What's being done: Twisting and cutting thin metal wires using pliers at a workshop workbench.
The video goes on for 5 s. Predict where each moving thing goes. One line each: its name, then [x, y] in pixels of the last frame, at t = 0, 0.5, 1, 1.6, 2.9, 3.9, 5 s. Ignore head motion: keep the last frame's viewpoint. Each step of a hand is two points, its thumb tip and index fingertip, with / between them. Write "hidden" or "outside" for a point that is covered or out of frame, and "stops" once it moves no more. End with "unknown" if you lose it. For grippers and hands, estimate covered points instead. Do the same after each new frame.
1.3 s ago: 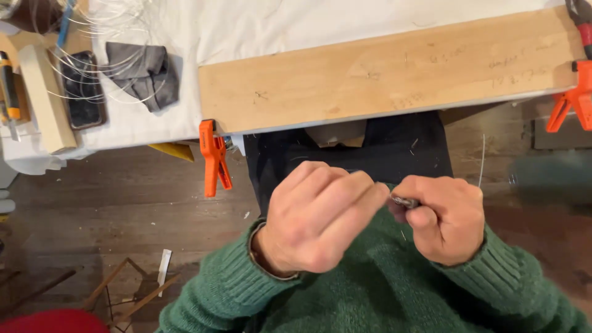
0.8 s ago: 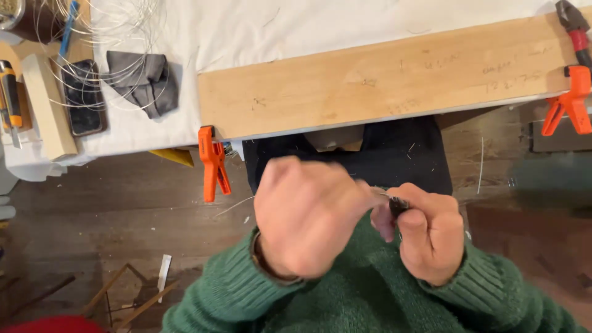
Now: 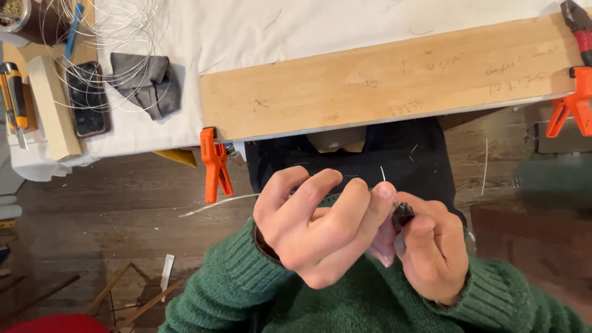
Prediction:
small red-handled pliers: [403, 215] [395, 200] [397, 210] [392, 199] [405, 206] [408, 175] [421, 178]
thin silver wire piece: [292, 192] [371, 199] [375, 206] [332, 187] [361, 193] [354, 193] [366, 179]
left hand: [373, 200]/[384, 179] [364, 207]/[364, 209] [362, 213]/[366, 195] [379, 199]/[370, 175] [380, 199]/[386, 171] [374, 203]/[376, 176] [346, 199]/[358, 176]
right hand: [427, 219]/[374, 220] [389, 213]/[388, 202] [396, 217]/[386, 208] [407, 206]/[385, 223] [386, 205]/[378, 194] [404, 180]/[404, 164] [392, 189]/[389, 191]

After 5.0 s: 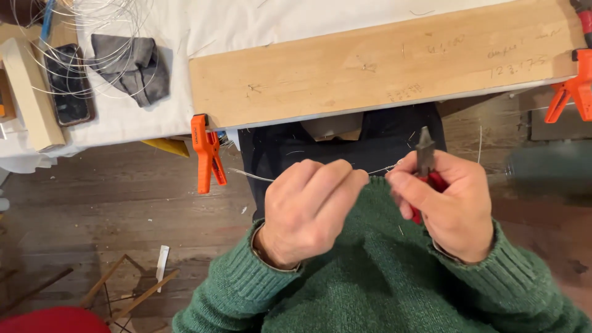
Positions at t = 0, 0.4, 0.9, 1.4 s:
small red-handled pliers: [425, 171] [416, 173] [440, 164] [491, 140]
thin silver wire piece: [368, 172] [367, 175] [371, 164] [369, 137]
left hand: [349, 194]/[362, 169] [359, 182]/[354, 174] [340, 174]/[347, 162] [293, 140]/[293, 135]
right hand: [394, 182]/[391, 185] [389, 181]/[386, 177] [409, 164]/[410, 169] [471, 132]/[465, 143]

